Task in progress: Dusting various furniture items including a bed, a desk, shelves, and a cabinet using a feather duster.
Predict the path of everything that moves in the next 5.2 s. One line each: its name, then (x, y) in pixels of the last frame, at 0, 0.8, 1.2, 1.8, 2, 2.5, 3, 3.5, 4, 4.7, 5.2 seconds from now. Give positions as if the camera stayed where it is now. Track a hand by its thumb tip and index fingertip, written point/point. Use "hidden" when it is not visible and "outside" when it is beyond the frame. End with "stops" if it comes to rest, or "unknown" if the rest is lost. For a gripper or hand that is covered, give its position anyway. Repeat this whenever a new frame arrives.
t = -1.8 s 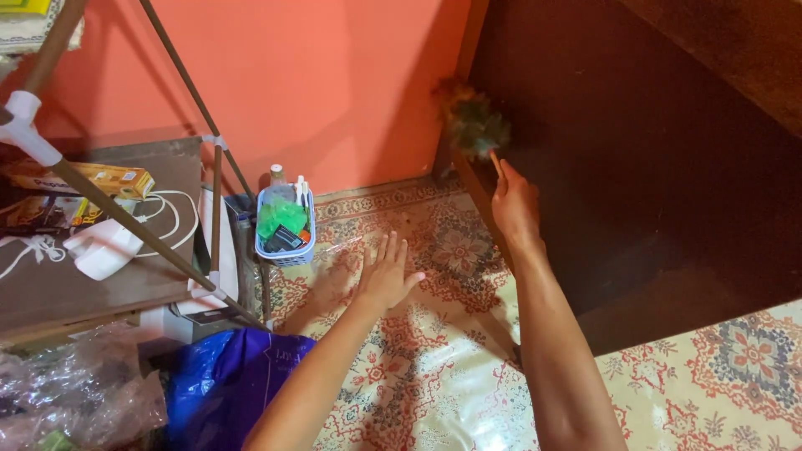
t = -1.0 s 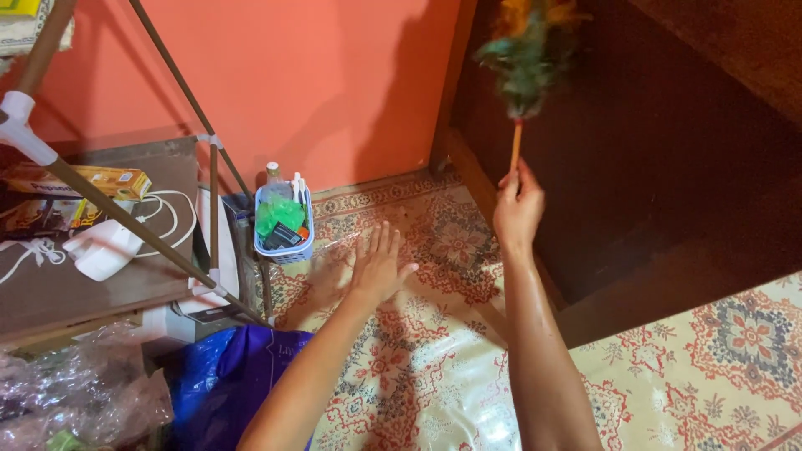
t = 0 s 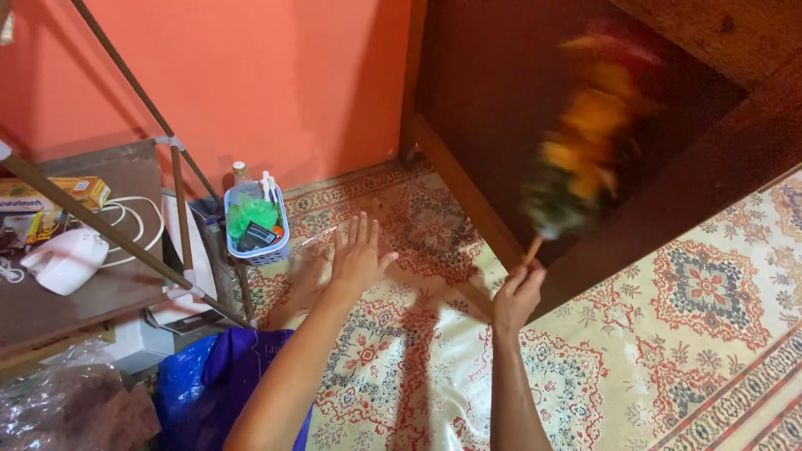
multicolored feather duster: (579, 157) (489, 189) (496, 204) (574, 183) (516, 178) (516, 207) (537, 245) (489, 216) (468, 207) (473, 189) (479, 190)
left hand: (398, 254)/(375, 222) (428, 297)/(412, 248) (439, 271)/(420, 219) (426, 279)/(407, 232) (426, 278)/(407, 232) (424, 279)/(407, 236) (424, 284)/(411, 240) (425, 284)/(415, 242) (403, 295)/(410, 254) (413, 280)/(417, 274) (413, 289)/(419, 271)
right hand: (522, 268)/(523, 259) (499, 288)/(493, 280) (509, 302)/(502, 299) (534, 289)/(526, 284) (508, 285)/(505, 282) (507, 306)/(517, 289) (503, 334)/(507, 315) (457, 299)/(448, 303) (429, 279)/(423, 273) (427, 264)/(428, 263) (424, 279)/(442, 281)

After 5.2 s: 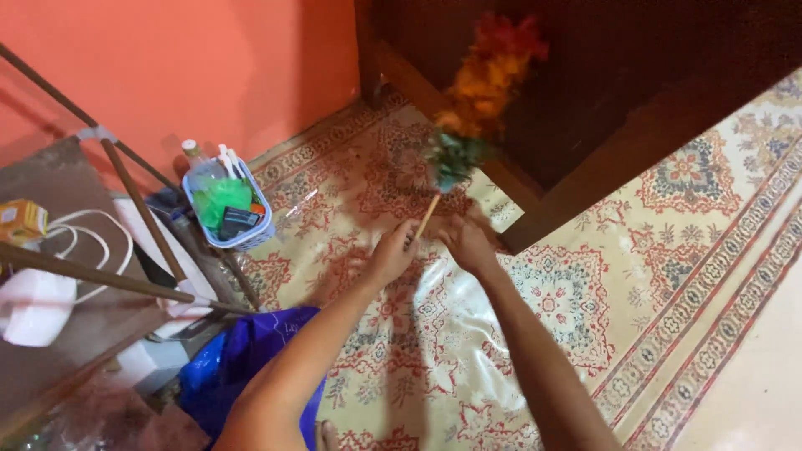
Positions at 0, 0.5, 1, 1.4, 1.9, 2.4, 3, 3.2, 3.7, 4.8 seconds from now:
multicolored feather duster: (469, 123) (501, 210) (496, 218) (525, 129) (501, 196) (549, 135) (626, 74) (590, 113) (624, 76) (437, 172)
left hand: (419, 244)/(421, 224) (393, 273)/(414, 256) (412, 267)/(428, 236) (414, 238)/(443, 200) (392, 262)/(422, 236) (415, 226)/(451, 194) (476, 200)/(521, 158) (462, 218)/(501, 184) (502, 202)/(531, 164) (420, 284)/(422, 243)
right hand: (427, 231)/(444, 228) (503, 299)/(505, 277) (521, 298)/(523, 274) (499, 287)/(501, 252) (516, 298)/(519, 262) (521, 301)/(521, 266) (521, 303)/(522, 270) (530, 310)/(531, 276) (522, 308)/(521, 276) (511, 303)/(510, 275)

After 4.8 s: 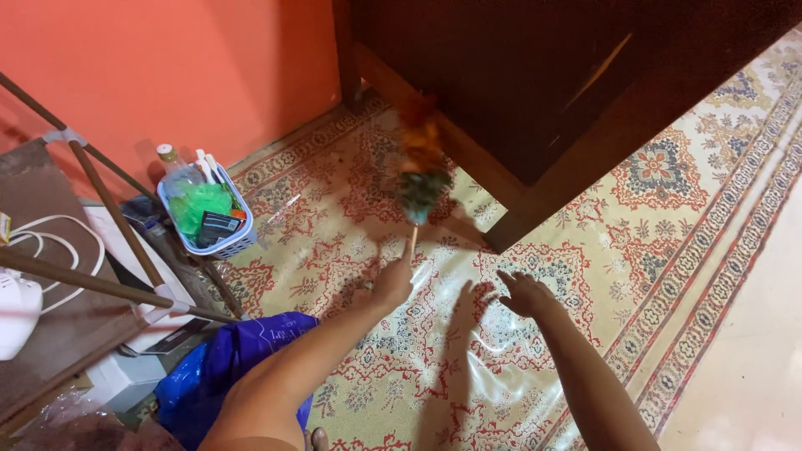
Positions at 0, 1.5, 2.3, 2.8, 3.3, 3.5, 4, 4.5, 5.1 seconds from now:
multicolored feather duster: (422, 169) (416, 138) (464, 139) (434, 118) (354, 49) outside (359, 7) outside outside
left hand: (409, 282)/(409, 241) (446, 246)/(434, 211) (371, 238)/(352, 201) (361, 233)/(346, 193) (360, 229)/(343, 205) (357, 214)/(337, 179) (342, 216)/(316, 179) (338, 197)/(310, 164) (337, 199)/(308, 166)
right hand: (499, 298)/(497, 271) (467, 245)/(462, 226) (533, 237)/(513, 208) (494, 214)/(480, 188) (410, 114)/(395, 86) (438, 90)/(427, 51) (406, 104)/(400, 81) (412, 64)/(403, 52) (433, 74)/(422, 47)

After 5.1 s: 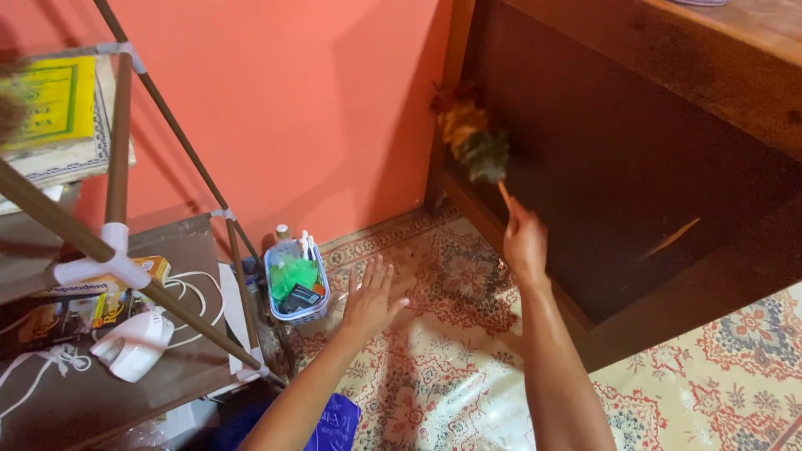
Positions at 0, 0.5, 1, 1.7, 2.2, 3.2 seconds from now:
multicolored feather duster: (475, 142) (464, 87) (440, 179) (458, 171) (537, 293) (584, 306)
left hand: (409, 301)/(391, 268) (403, 297)/(383, 266) (392, 304)/(376, 273) (403, 302)/(386, 269) (462, 333)/(450, 295) (549, 348)/(530, 301)
right hand: (512, 217)/(506, 195) (498, 170)/(487, 142) (492, 261)/(480, 242) (500, 257)/(485, 236) (554, 395)/(562, 365) (666, 437)/(649, 387)

